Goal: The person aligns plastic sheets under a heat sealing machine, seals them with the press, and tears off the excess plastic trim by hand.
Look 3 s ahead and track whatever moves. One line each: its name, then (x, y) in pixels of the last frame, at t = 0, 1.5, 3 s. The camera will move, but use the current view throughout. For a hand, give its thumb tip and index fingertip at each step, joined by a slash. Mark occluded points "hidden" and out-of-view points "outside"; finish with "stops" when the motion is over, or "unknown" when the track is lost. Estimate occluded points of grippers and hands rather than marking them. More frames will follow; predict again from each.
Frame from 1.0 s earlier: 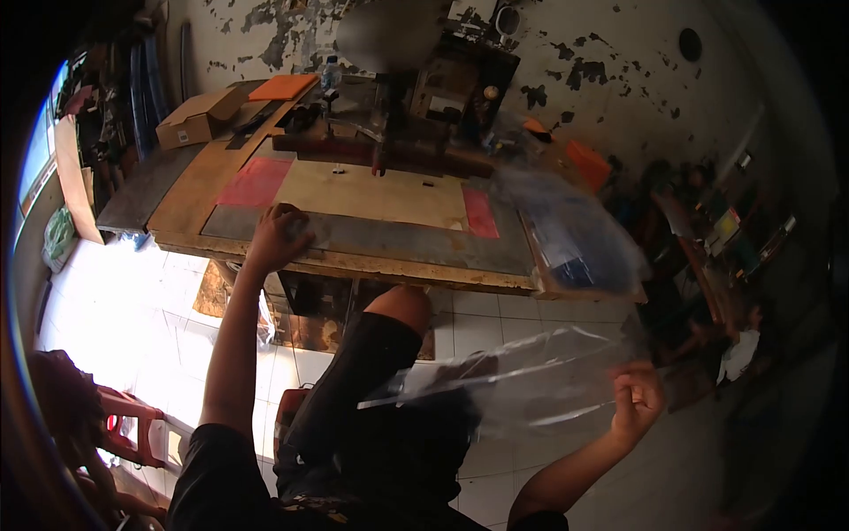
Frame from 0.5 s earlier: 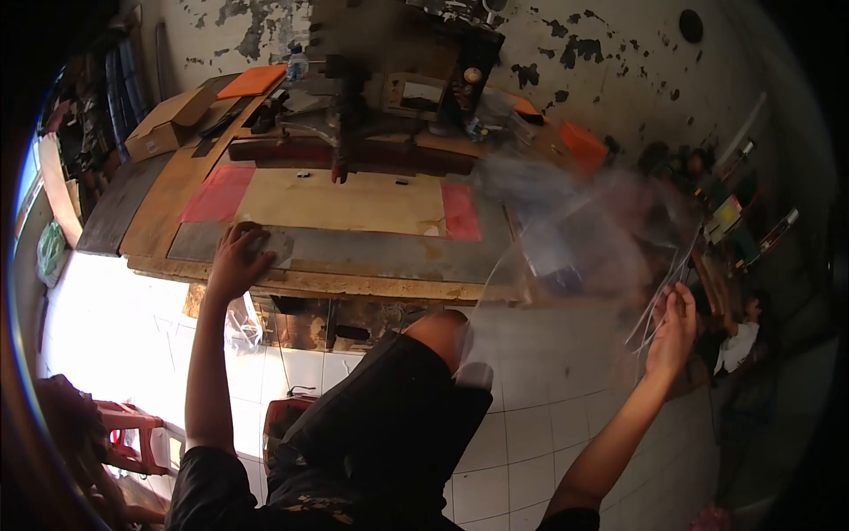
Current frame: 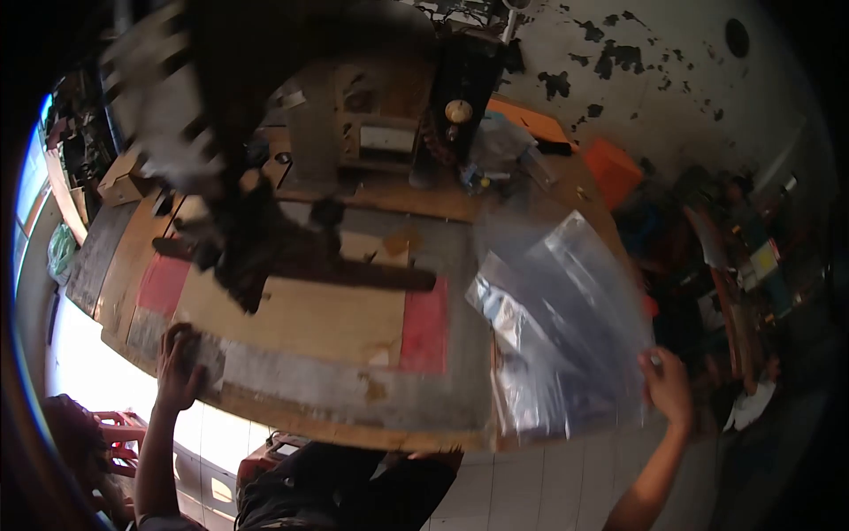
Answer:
crumpled translucent plastic bag: (500, 143) (501, 133) (482, 158)
left hand: (205, 368)/(193, 335) (252, 402)/(244, 419) (258, 394)/(245, 413)
right hand: (643, 357)/(647, 352) (527, 115)/(526, 106) (691, 277)/(685, 289)

